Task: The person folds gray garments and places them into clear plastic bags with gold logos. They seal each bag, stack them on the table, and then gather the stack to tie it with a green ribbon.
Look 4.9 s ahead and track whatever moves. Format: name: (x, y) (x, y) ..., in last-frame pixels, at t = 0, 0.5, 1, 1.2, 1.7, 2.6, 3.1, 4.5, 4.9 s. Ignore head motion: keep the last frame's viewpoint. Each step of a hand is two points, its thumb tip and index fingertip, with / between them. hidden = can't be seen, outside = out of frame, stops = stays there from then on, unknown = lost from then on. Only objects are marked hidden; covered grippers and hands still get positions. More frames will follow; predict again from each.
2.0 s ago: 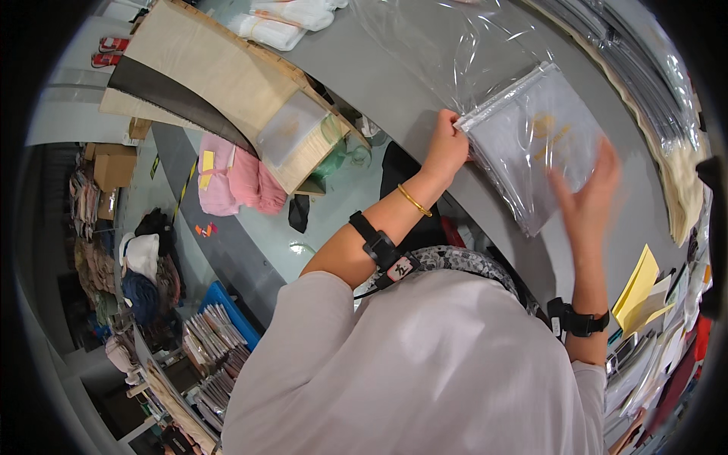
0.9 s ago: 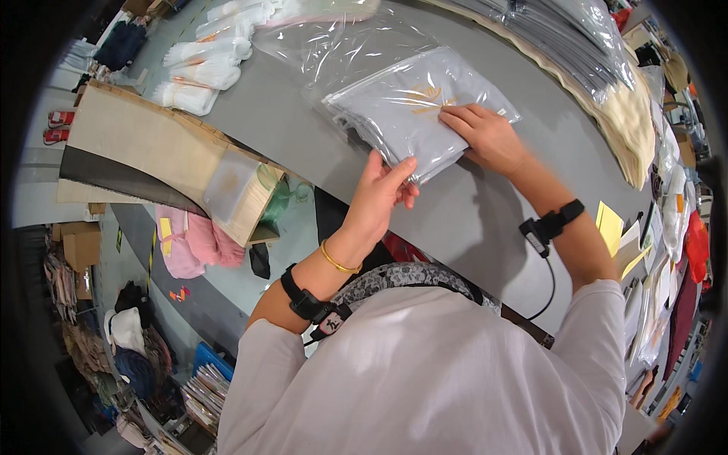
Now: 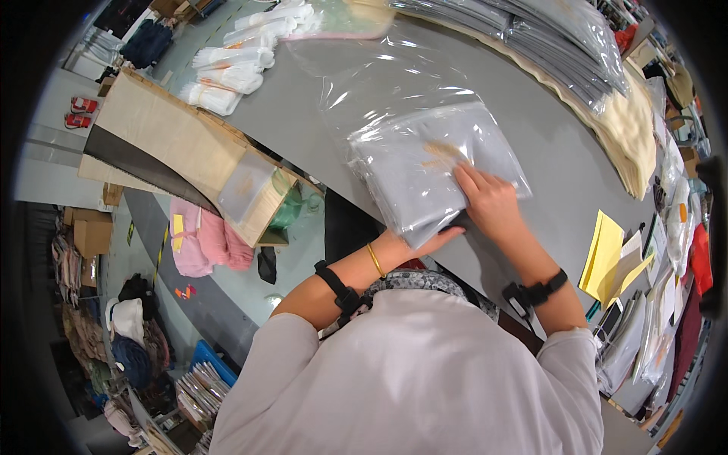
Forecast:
stack of gray garments in gold-logo pouches: (435, 165) (401, 129) (368, 84) (362, 75) (362, 75) (373, 25) (388, 131) (384, 143) (383, 145)
large clear plastic bag: (392, 102) (386, 108) (391, 134) (396, 138) (413, 133) (439, 43) (445, 187) (436, 202) (435, 195)
left hand: (462, 227)/(457, 191) (450, 248)/(439, 200) (448, 281)/(448, 240) (445, 273)/(447, 244) (452, 270)/(457, 249) (492, 52)/(463, 61) (353, 103)/(349, 87) (365, 77)/(368, 80) (360, 79)/(365, 79)
right hand: (468, 182)/(459, 163) (433, 148)/(431, 135) (393, 98)/(371, 79) (391, 99)/(365, 78) (362, 106)/(341, 90) (406, 51)/(390, 45) (434, 159)/(447, 139) (428, 133)/(434, 141) (422, 133)/(422, 139)

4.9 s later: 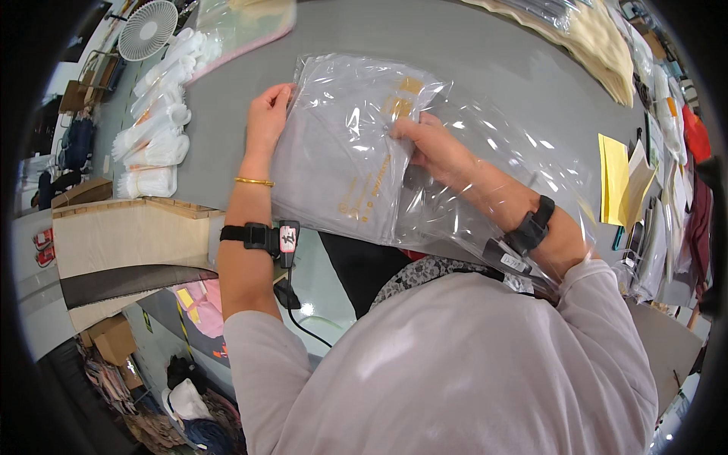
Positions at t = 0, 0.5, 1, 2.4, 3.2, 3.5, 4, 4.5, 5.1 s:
stack of gray garments in gold-logo pouches: (347, 148) (348, 135) (324, 112) (230, 90) (248, 88) stops
large clear plastic bag: (421, 171) (424, 173) (403, 167) (328, 121) (277, 137) (249, 137) stops
stack of gray garments in gold-logo pouches: (227, 238) (227, 238) (227, 238) (227, 238) (227, 238) (227, 238) (229, 232) (180, 270) (403, 236)
left hand: (288, 87)/(294, 83) (296, 68)/(283, 53) (356, 133)/(356, 108) (326, 32)/(321, 25) (255, 132)/(241, 117) (253, 255)/(256, 254) (238, 236)/(245, 242) (215, 276)/(207, 280) (365, 256)/(340, 207)
right hand: (387, 124)/(387, 127) (403, 112)/(423, 131) (421, 168)/(405, 140) (297, 63)/(275, 78) (397, 155)/(369, 127) (488, 171)/(476, 140) (501, 155)/(493, 128) (452, 195)/(459, 197) (468, 216)/(455, 148)

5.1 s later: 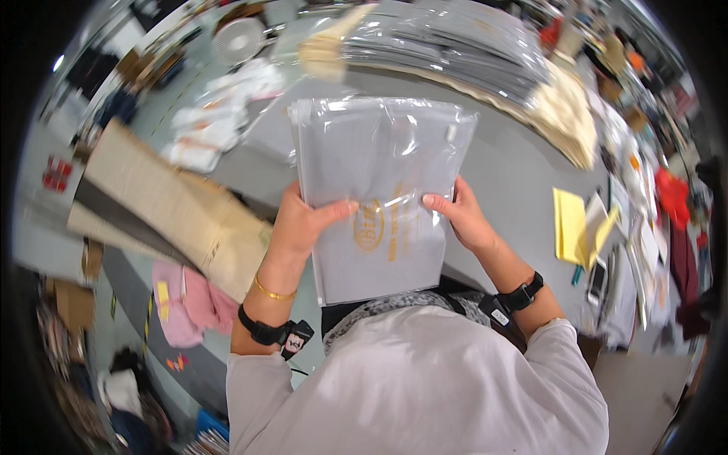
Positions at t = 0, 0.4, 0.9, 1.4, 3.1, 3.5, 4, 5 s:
large clear plastic bag: (287, 125) (287, 125) (287, 125) (287, 125) (362, 149) (363, 141) (359, 150) (346, 151)
stack of gray garments in gold-logo pouches: (379, 199) (508, 208) (549, 235) (564, 242) (468, 223) (450, 219) (445, 199) (434, 191)
gray garment pouch with yellow stickers: hidden hidden (455, 160) (467, 138) (500, 153) stops
left hand: (352, 203)/(345, 174) (477, 171)/(479, 168) (455, 110)/(456, 107) (460, 88)/(469, 85) (376, 185)/(372, 185) (383, 170)/(380, 169) (386, 220)/(372, 199) (354, 221)/(346, 211)
right hand: (424, 199)/(424, 169) (519, 220)/(514, 214) (553, 265)/(550, 256) (558, 284)/(555, 271) (482, 220)/(476, 218) (466, 205)/(455, 204) (465, 190)/(458, 192) (456, 179)/(453, 182)

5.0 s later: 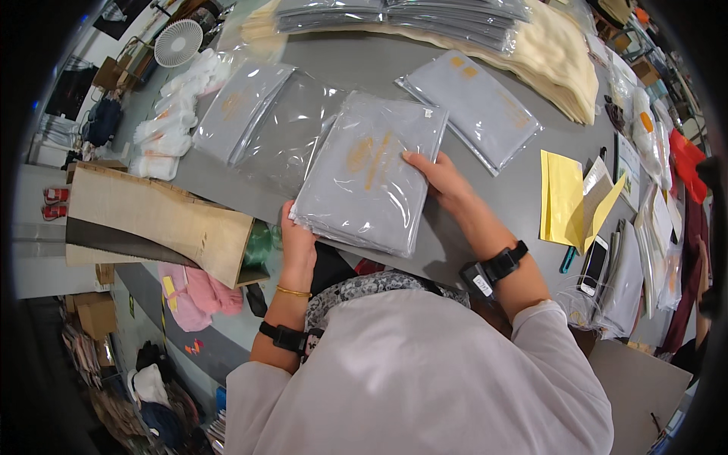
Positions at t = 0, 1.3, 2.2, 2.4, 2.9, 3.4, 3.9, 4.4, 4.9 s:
large clear plastic bag: (287, 134) (285, 152) (294, 152) (296, 155) (289, 156) (287, 156) (287, 161) (289, 167) (286, 159)
stack of gray garments in gold-logo pouches: (371, 173) (355, 208) (340, 182) (349, 197) (316, 174) (297, 157) (295, 152) (299, 154) (292, 147)
left hand: (305, 206)/(299, 196) (302, 266)/(295, 264) (378, 266)/(364, 240) (392, 260)/(370, 226) (388, 279)/(370, 237) (372, 277)/(369, 241) (364, 268)/(361, 237) (359, 266)/(350, 229) (353, 260)/(351, 229)
right hand: (406, 150)/(411, 150) (409, 145)/(407, 146) (374, 209)/(351, 189) (377, 223)/(358, 207) (342, 192)/(321, 180) (342, 178)/(311, 165) (322, 199)/(307, 191) (331, 171)/(334, 167) (312, 153)/(324, 170)

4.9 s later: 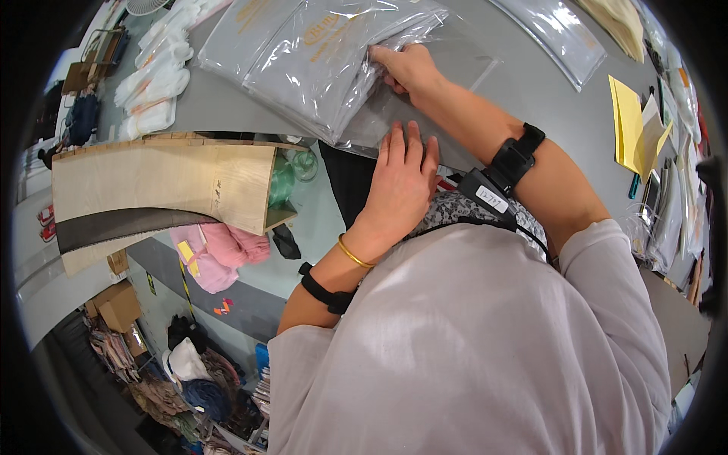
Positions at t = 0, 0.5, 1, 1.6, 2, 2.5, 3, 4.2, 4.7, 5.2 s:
stack of gray garments in gold-logo pouches: (241, 32) (241, 32) (241, 32) (241, 32) (241, 32) (273, 5) (274, 7) outside stops
large clear plastic bag: (336, 59) (333, 54) (337, 64) (347, 67) (325, 52) (313, 45) (318, 47) (375, 28) stops
stack of gray garments in gold-logo pouches: (332, 51) (325, 42) (325, 45) (328, 49) (333, 52) (342, 58) (341, 64) (373, 71) stops
left hand: (432, 177)/(433, 139) (430, 178)/(425, 147) (372, 82)/(379, 49) (373, 99)/(381, 63) (318, 159)/(315, 123) (291, 157)/(302, 154) (277, 139)/(264, 145) (312, 108)/(290, 83) (319, 94)/(299, 60) (330, 94)/(314, 59)
right hand: (366, 53)/(381, 73) (365, 87)/(362, 74) (438, 132)/(429, 130) (579, 176)/(579, 172) (558, 97)/(538, 67) (450, 22)/(446, 31) (441, 16)/(442, 9) (465, 29)/(461, 9) unknown

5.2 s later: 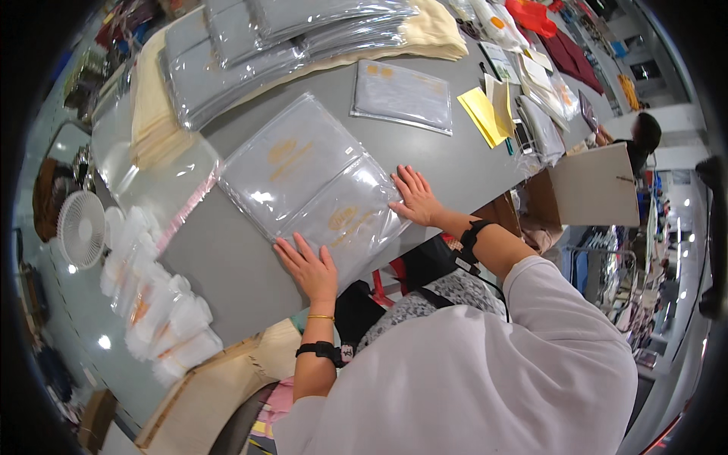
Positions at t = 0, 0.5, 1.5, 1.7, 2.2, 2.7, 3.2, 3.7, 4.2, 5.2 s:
tall pile of bagged gray garment bundles: (318, 11) (318, 11) (275, 9) (262, 14) (234, 40) (241, 26) (288, 42) (351, 138) (357, 156) (367, 153)
left hand: (323, 249)/(296, 234) (323, 249)/(296, 231) (235, 41)/(222, 57) (227, 30)/(206, 49) (203, 60)/(180, 71) (203, 48)/(185, 61) (240, 84)/(196, 73) (352, 235)/(298, 211) (311, 231)/(261, 210) (372, 351)/(370, 351)
right hand: (391, 206)/(395, 175) (391, 210)/(392, 180) (327, 1)/(334, 2) (316, 2)/(324, 1) (296, 5)/(297, 16) (287, 3)/(283, 20) (396, 12)/(381, 24) (443, 126)/(430, 137) (431, 100)/(415, 116) (413, 289)/(419, 284)

